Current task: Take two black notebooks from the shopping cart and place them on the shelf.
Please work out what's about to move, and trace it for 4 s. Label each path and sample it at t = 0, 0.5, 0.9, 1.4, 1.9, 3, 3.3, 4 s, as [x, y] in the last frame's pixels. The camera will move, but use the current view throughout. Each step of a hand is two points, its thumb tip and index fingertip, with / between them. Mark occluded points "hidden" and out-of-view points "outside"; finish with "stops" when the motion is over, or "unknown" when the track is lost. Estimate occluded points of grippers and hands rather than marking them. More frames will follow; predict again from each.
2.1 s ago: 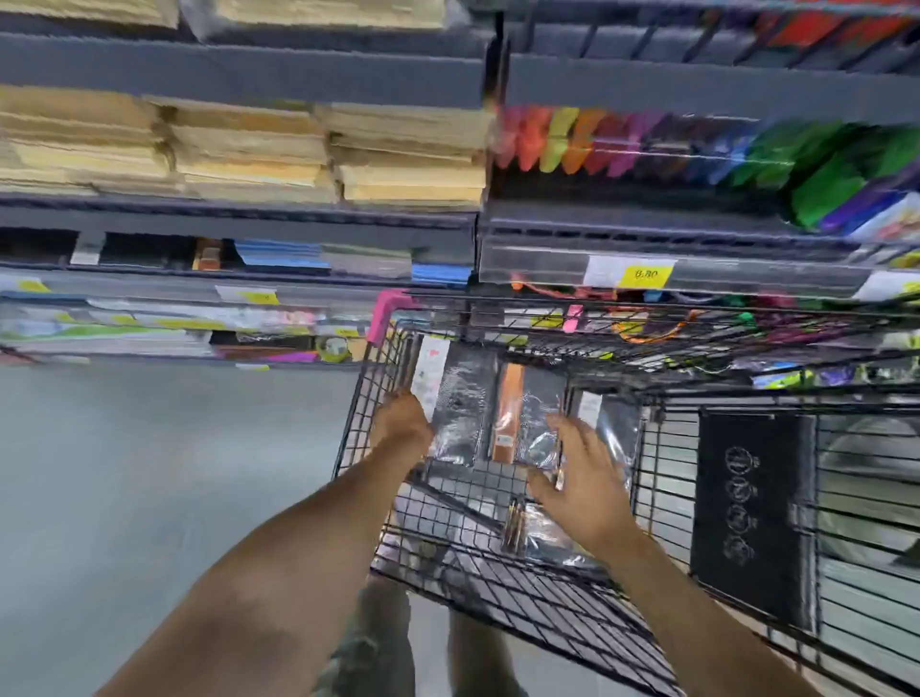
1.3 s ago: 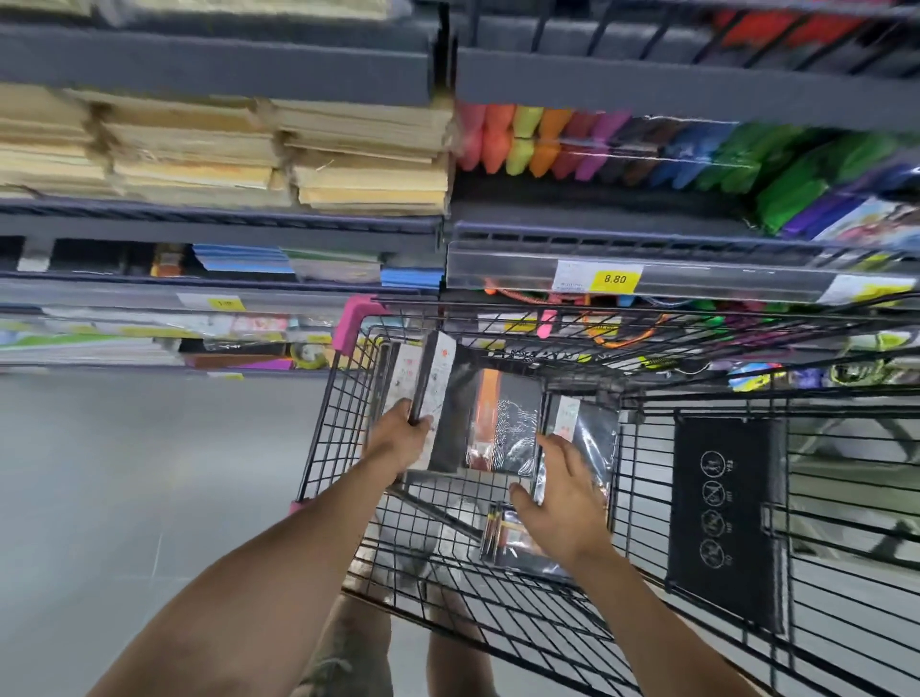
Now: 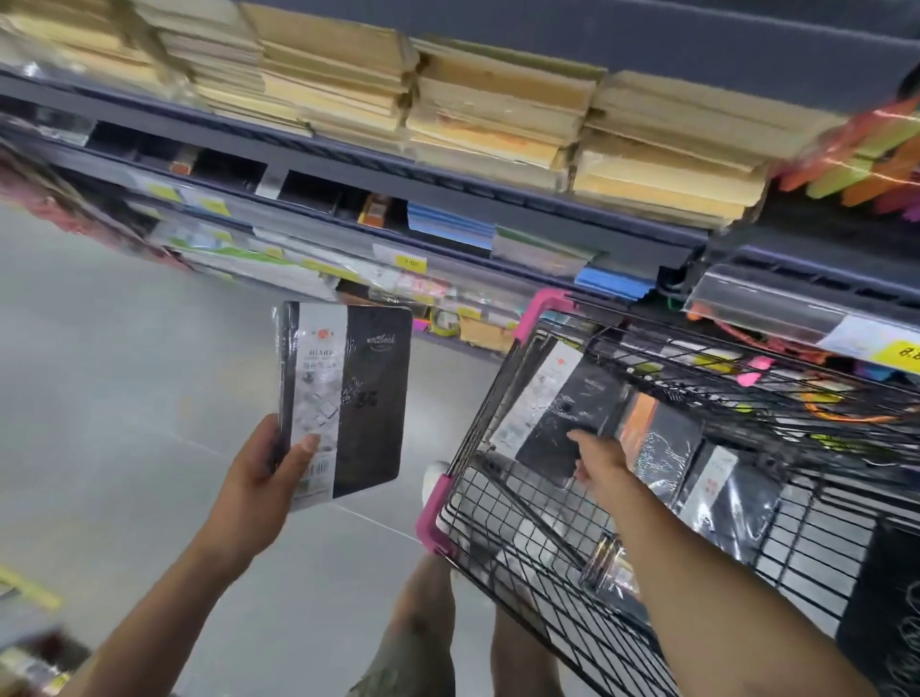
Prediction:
black notebook with white band: [345, 400] [347, 405] [341, 424] [248, 440] outside outside outside outside
black notebook with white band: [558, 412] [555, 413] [598, 462] [567, 478] [44, 458] outside outside outside
left hand: [317, 430]/[318, 430] [317, 438]/[317, 446] [303, 465]/[303, 476] [200, 490]/[211, 493] outside outside outside outside
right hand: [565, 438]/[578, 447] [560, 427]/[578, 426] [602, 468]/[617, 455] [604, 457]/[607, 432] [224, 451]/[245, 386] outside outside outside

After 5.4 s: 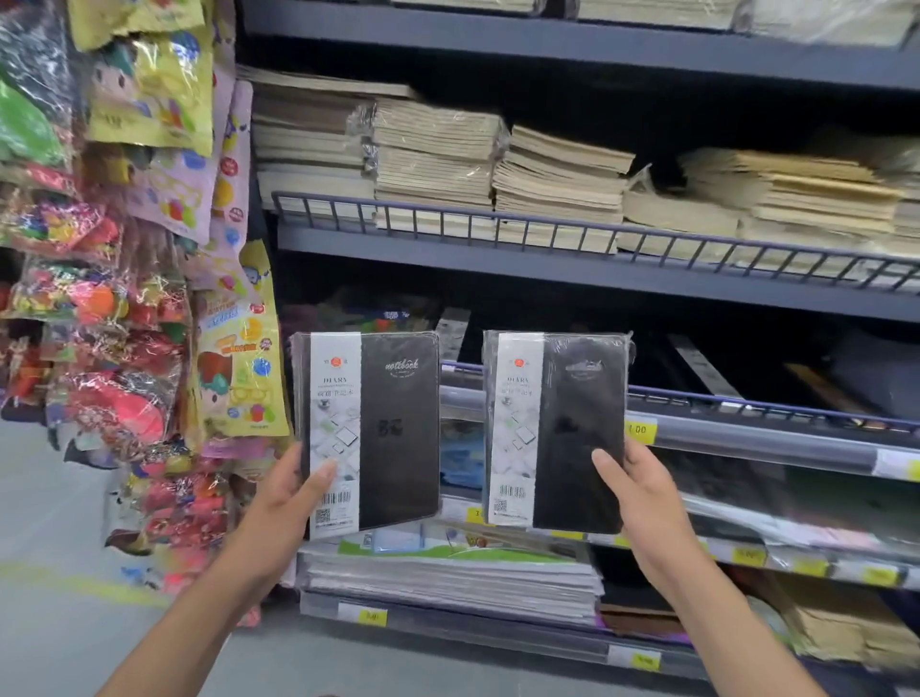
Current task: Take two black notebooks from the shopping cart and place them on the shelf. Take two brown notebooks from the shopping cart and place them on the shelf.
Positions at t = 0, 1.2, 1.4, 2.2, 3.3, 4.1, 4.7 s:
black notebook with white band: [371, 431] [338, 457] [341, 450] [423, 364] [472, 318] [480, 324] [480, 324]
black notebook with white band: [556, 431] [474, 327] [474, 332] hidden hidden hidden hidden
left hand: [333, 453]/[326, 425] [302, 486]/[306, 447] [302, 479]/[309, 442] [399, 349]/[410, 367] [457, 319]/[423, 324] [438, 393]/[419, 363] [427, 421]/[417, 401]
right hand: [594, 447]/[584, 424] [500, 317]/[522, 332] [500, 325]/[524, 342] [579, 413]/[591, 383] [579, 434]/[589, 379] [568, 440]/[587, 382] [582, 432]/[582, 382]

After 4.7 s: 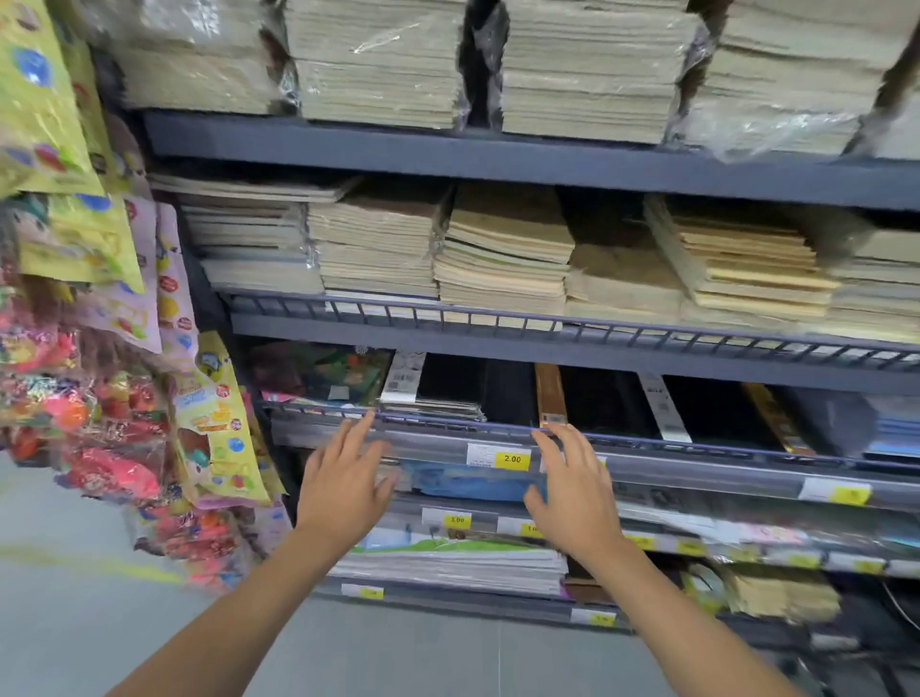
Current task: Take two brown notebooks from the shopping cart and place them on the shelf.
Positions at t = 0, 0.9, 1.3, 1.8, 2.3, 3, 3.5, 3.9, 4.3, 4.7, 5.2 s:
left hand: [393, 476]/[384, 453] [619, 215]/[590, 35] unknown
right hand: [532, 485]/[536, 432] outside unknown

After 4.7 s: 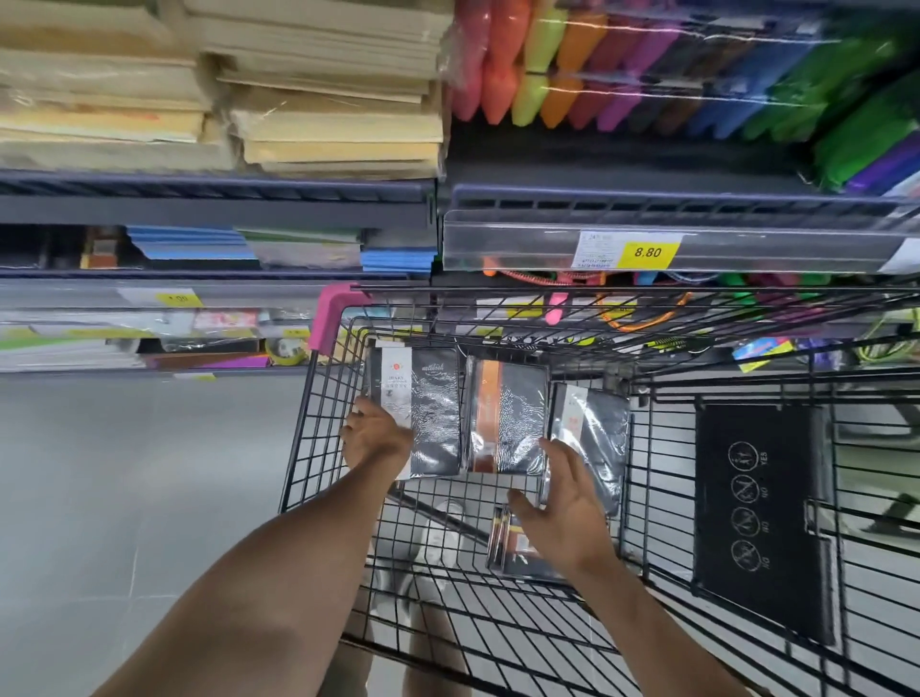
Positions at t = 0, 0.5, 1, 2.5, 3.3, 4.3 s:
black notebook with white band: [417, 408] [431, 413] [399, 416] [111, 491] [16, 536] hidden
black notebook with white band: hidden [376, 367] [376, 367] [377, 411] [371, 435] hidden
left hand: [412, 434]/[366, 409] [420, 433]/[372, 404] [371, 440]/[343, 407] [59, 535]/[28, 523] outside unknown
right hand: [507, 494]/[542, 437] [505, 504]/[540, 452] [502, 521]/[537, 455] [390, 441]/[406, 430] [416, 501]/[417, 476] unknown

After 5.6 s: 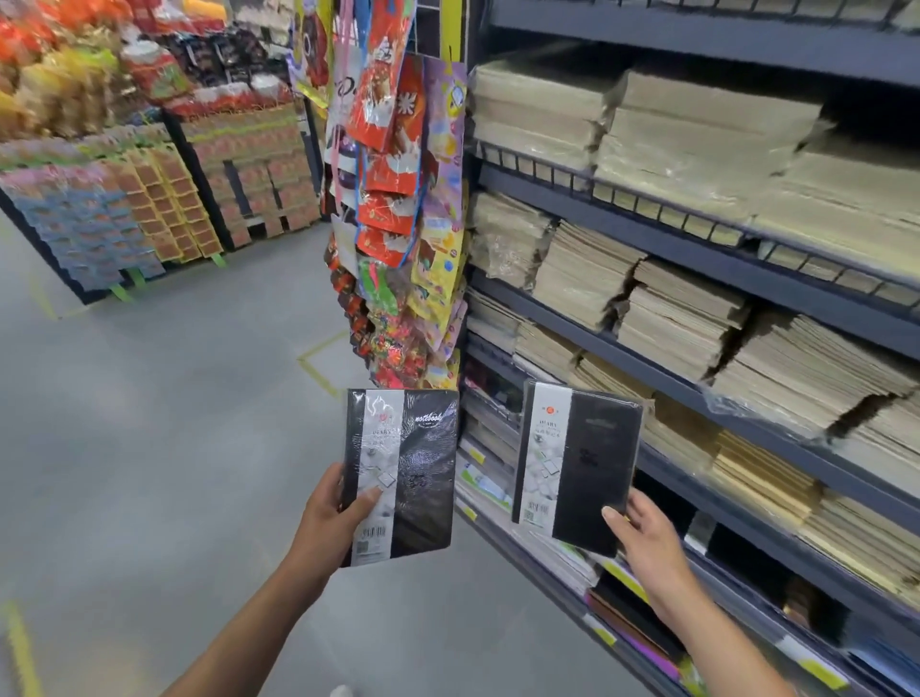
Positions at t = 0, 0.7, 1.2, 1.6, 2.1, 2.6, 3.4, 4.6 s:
black notebook with white band: [401, 473] [431, 397] [464, 442] [461, 454] [450, 453] [447, 454] [459, 455] [539, 417]
black notebook with white band: [578, 466] [591, 449] [570, 481] [540, 491] [550, 432] [553, 410] [560, 419] hidden
left hand: [376, 486]/[374, 465] [415, 404]/[423, 379] [453, 442]/[457, 423] [456, 447]/[456, 424] [447, 444]/[449, 430] [441, 447]/[446, 433] [458, 444]/[462, 429] [535, 409]/[529, 383]
right hand: [606, 508]/[606, 479] [600, 492]/[610, 470] [571, 512]/[575, 494] [555, 518]/[554, 503] [576, 441]/[572, 443] [574, 414]/[576, 416] [581, 462]/[590, 459] [587, 495]/[594, 474]

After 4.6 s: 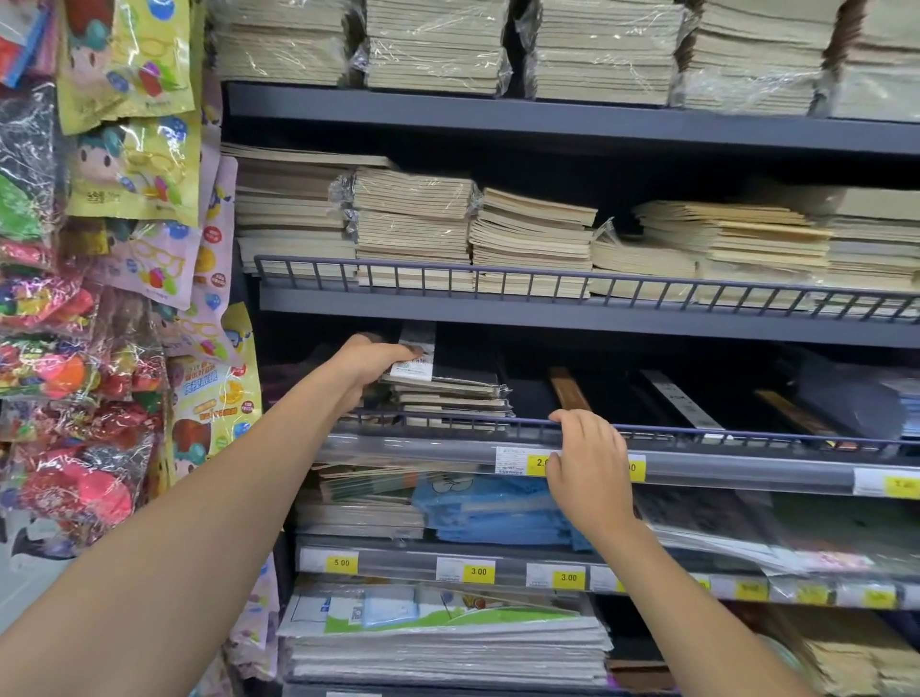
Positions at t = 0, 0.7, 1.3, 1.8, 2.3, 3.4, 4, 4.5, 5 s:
left hand: [432, 349]/[392, 350] [402, 386]/[381, 372] [378, 459]/[364, 410] [368, 429]/[362, 385] [350, 152]/[343, 105] unknown
right hand: [566, 459]/[555, 420] [564, 462]/[555, 422] [563, 460]/[556, 422] [557, 442]/[559, 410] [571, 214]/[566, 182] unknown

